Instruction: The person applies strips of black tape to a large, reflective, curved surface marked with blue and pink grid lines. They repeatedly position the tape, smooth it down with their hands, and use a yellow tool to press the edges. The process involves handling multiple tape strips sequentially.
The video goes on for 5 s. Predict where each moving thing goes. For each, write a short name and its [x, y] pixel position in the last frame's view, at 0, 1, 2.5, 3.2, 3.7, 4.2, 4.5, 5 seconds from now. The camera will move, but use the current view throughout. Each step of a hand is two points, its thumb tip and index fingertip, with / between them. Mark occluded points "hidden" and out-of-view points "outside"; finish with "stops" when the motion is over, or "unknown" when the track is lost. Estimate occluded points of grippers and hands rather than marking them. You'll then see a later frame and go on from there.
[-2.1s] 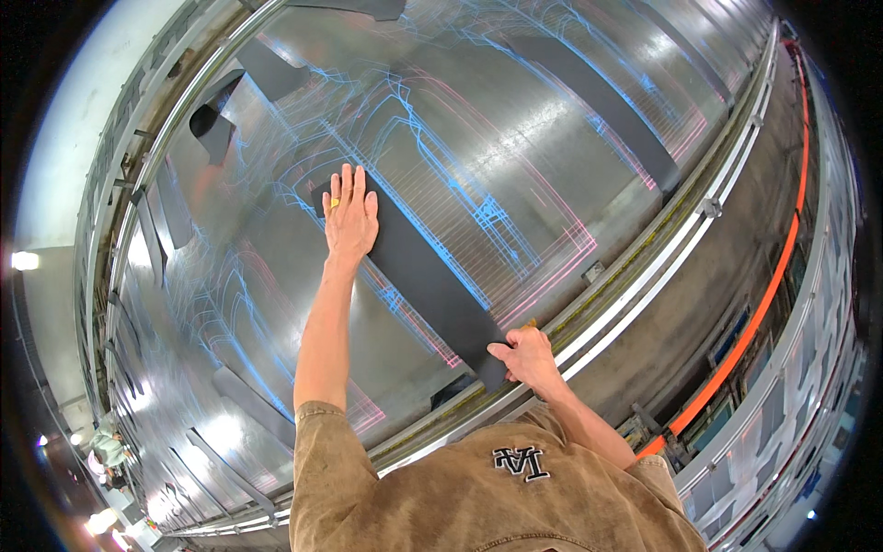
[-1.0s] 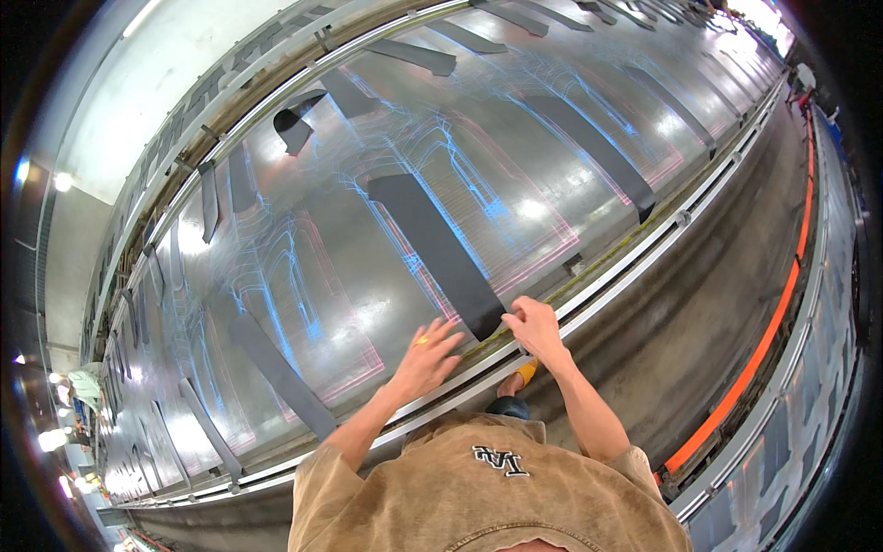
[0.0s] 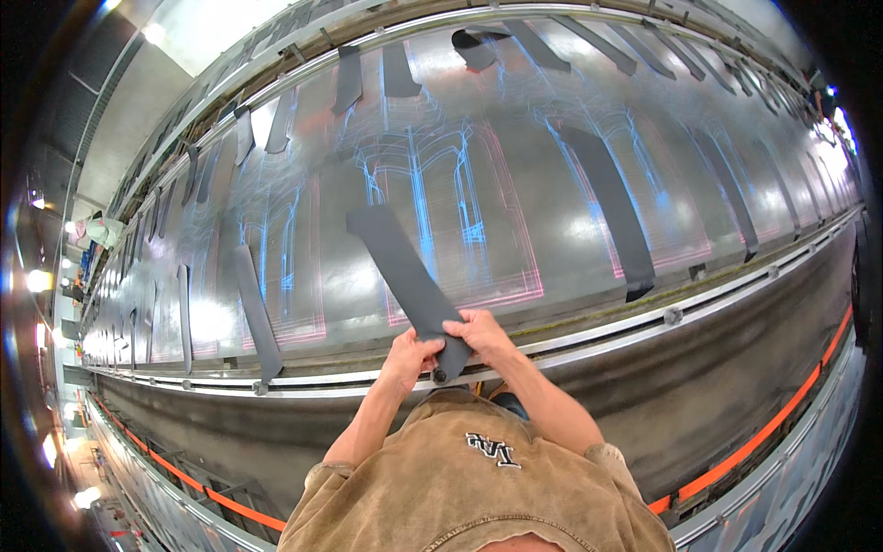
long black strip: [410, 286] [412, 256] [406, 255] stops
left hand: [437, 338]/[432, 329] [390, 182]/[388, 183] [388, 184]/[381, 184] [387, 182]/[378, 183] [387, 181]/[378, 181] [387, 181]/[378, 181] [387, 181]/[379, 182] [383, 175]/[370, 149]
right hand: [443, 324]/[443, 327] [436, 327]/[442, 338] [433, 328]/[441, 348] stops

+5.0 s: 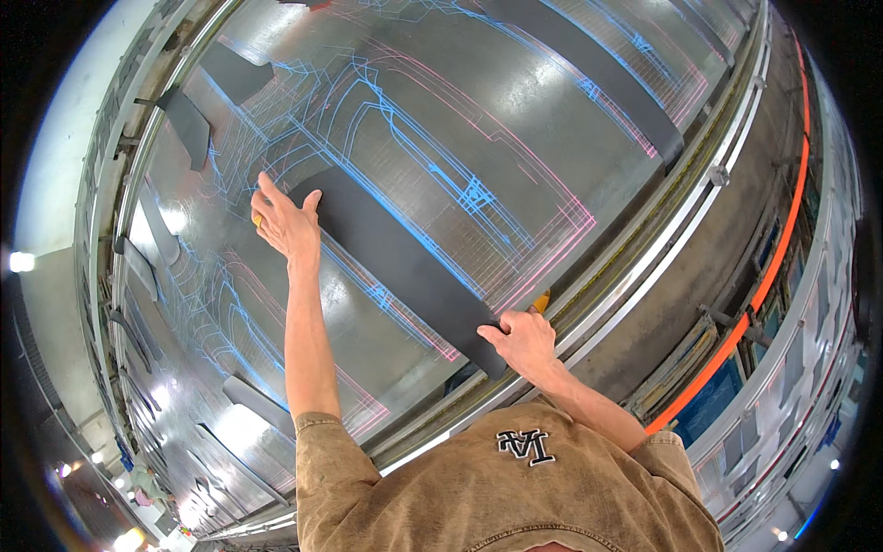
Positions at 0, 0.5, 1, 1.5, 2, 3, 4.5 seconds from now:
long black strip: [400, 266] [405, 271] [392, 258] [395, 260] [388, 279] stops
long black strip: [265, 408] [265, 408] [265, 408] [265, 408] [301, 411] [310, 423] [288, 402]
left hand: [302, 193]/[264, 179] [355, 193]/[331, 168] [494, 341]/[471, 296] [488, 342]/[477, 303] [354, 441]/[338, 446] [248, 374]/[252, 368] [233, 351]/[233, 353]
right hand: [483, 332]/[513, 343] [482, 333]/[508, 340] [498, 333]/[517, 318] [510, 321]/[522, 306] [392, 426]/[398, 416] [366, 469]/[374, 469] [356, 452]/[372, 457]

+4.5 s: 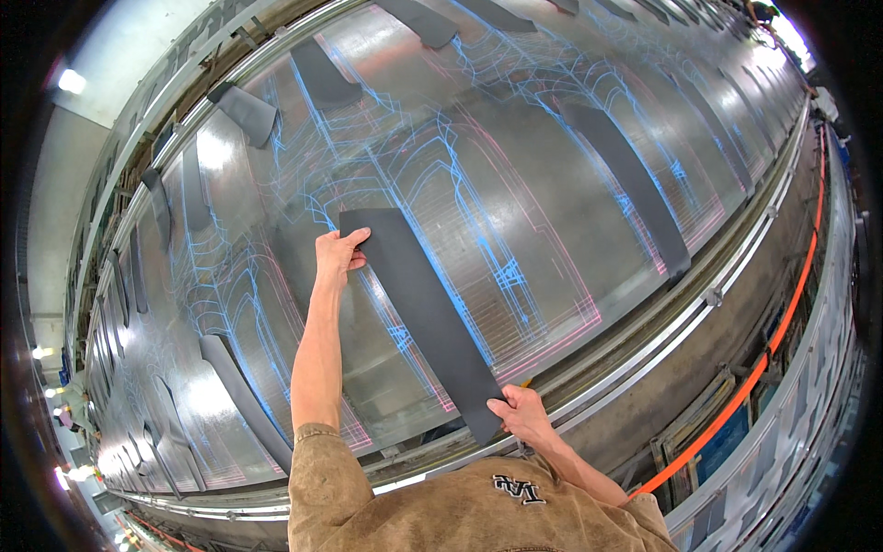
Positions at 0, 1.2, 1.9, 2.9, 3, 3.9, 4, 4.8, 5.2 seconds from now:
left hand: [367, 231]/[360, 237] [365, 228]/[350, 232] [366, 228]/[341, 230] [369, 229]/[358, 238] [369, 229]/[358, 238] [401, 239]/[388, 208] [429, 269]/[407, 232] [460, 420]/[467, 389] [300, 461]/[278, 457]
right hand: [490, 403]/[509, 411] [486, 397]/[497, 415] [488, 395]/[496, 412] [490, 394]/[503, 416] [491, 394]/[505, 415] [484, 398]/[504, 406] [486, 398]/[510, 404] [499, 392]/[505, 386] [453, 442]/[452, 439]

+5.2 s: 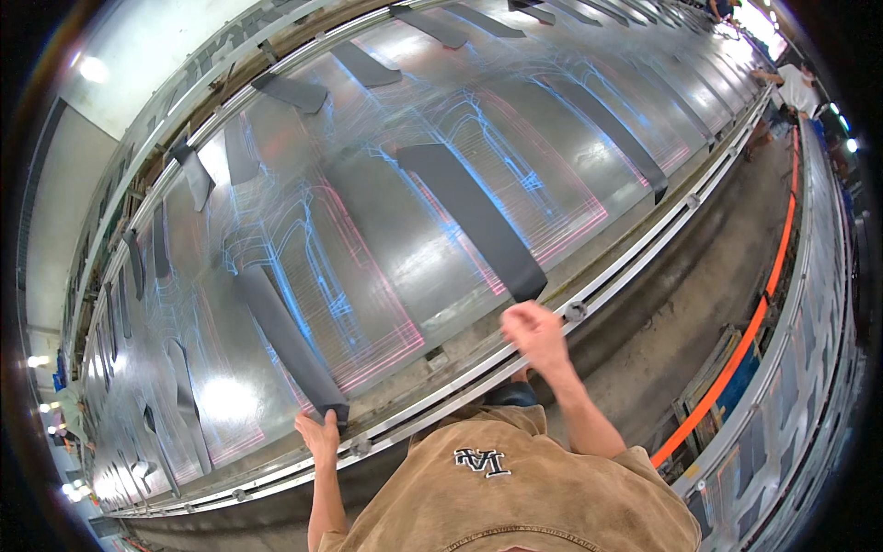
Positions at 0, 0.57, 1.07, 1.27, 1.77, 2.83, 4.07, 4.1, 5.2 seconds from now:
long black strip: [288, 344] [294, 346] [334, 366] [324, 364] [312, 336] [311, 339] [304, 341] stops
left hand: [328, 410]/[303, 410] [326, 404]/[320, 399] [284, 311]/[288, 309] [275, 292]/[275, 292] [258, 266]/[259, 266] stops
right hand: [506, 318]/[504, 319] [331, 387]/[336, 397] [366, 434]/[365, 430] [361, 438]/[364, 439] [347, 406]/[351, 408] [347, 404]/[355, 417] [342, 407]/[353, 423] stops

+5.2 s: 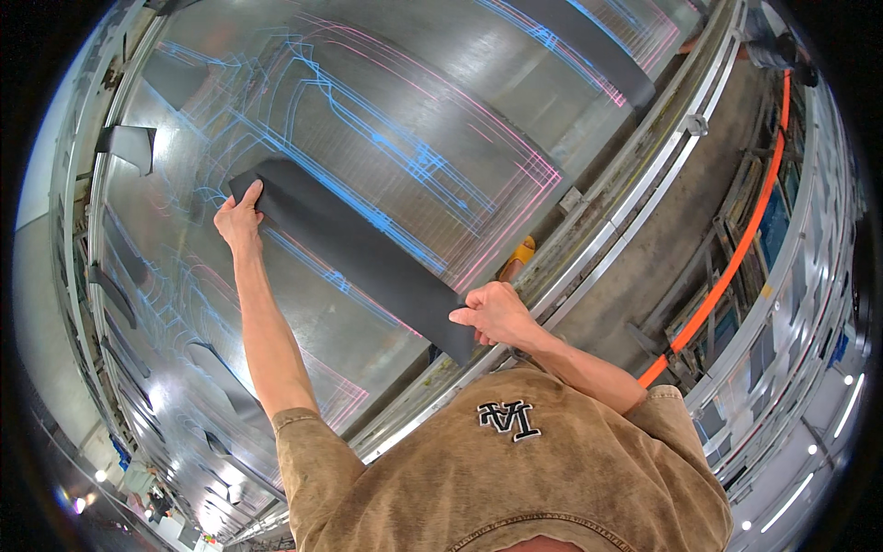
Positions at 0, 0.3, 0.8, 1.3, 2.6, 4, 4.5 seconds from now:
long black strip: [356, 254] [354, 254] [358, 248] [355, 251] [364, 244] [375, 254] [363, 245]
left hand: [259, 181]/[248, 191] [257, 183]/[250, 190] [258, 183]/[253, 189] [258, 182]/[252, 189] [262, 186]/[262, 194] [287, 194]/[284, 156] [372, 233]/[337, 197]

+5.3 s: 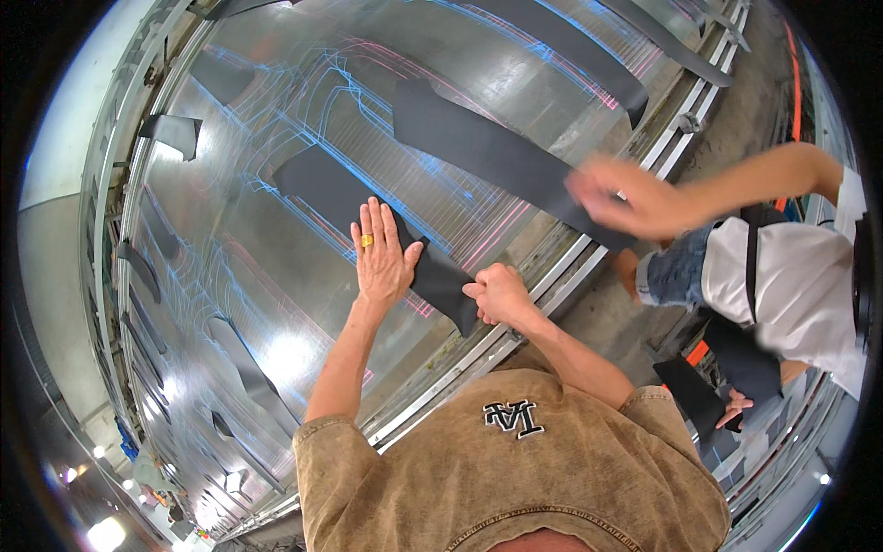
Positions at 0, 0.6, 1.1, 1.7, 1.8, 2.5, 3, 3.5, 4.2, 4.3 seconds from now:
long black strip: [508, 159] [508, 159] [507, 157] [497, 160] [494, 165] [483, 203] [446, 195] [451, 187] [430, 185] [429, 185]
left hand: [418, 241]/[382, 205] [471, 286]/[443, 247] [471, 309]/[469, 277] [548, 206]/[547, 210] [552, 213]/[553, 212] [518, 278]/[519, 261] [496, 266]/[493, 268] [498, 269]/[501, 278] [488, 274]/[499, 280] [487, 274]/[497, 280]
right hand: [468, 287]/[481, 303] [481, 282]/[497, 282] [593, 211]/[607, 191] [576, 207]/[588, 197] [570, 212]/[576, 207] [413, 102]/[410, 101] [375, 103]/[362, 101] [372, 103]/[365, 101] [336, 110]/[340, 104] [336, 110]/[340, 104]

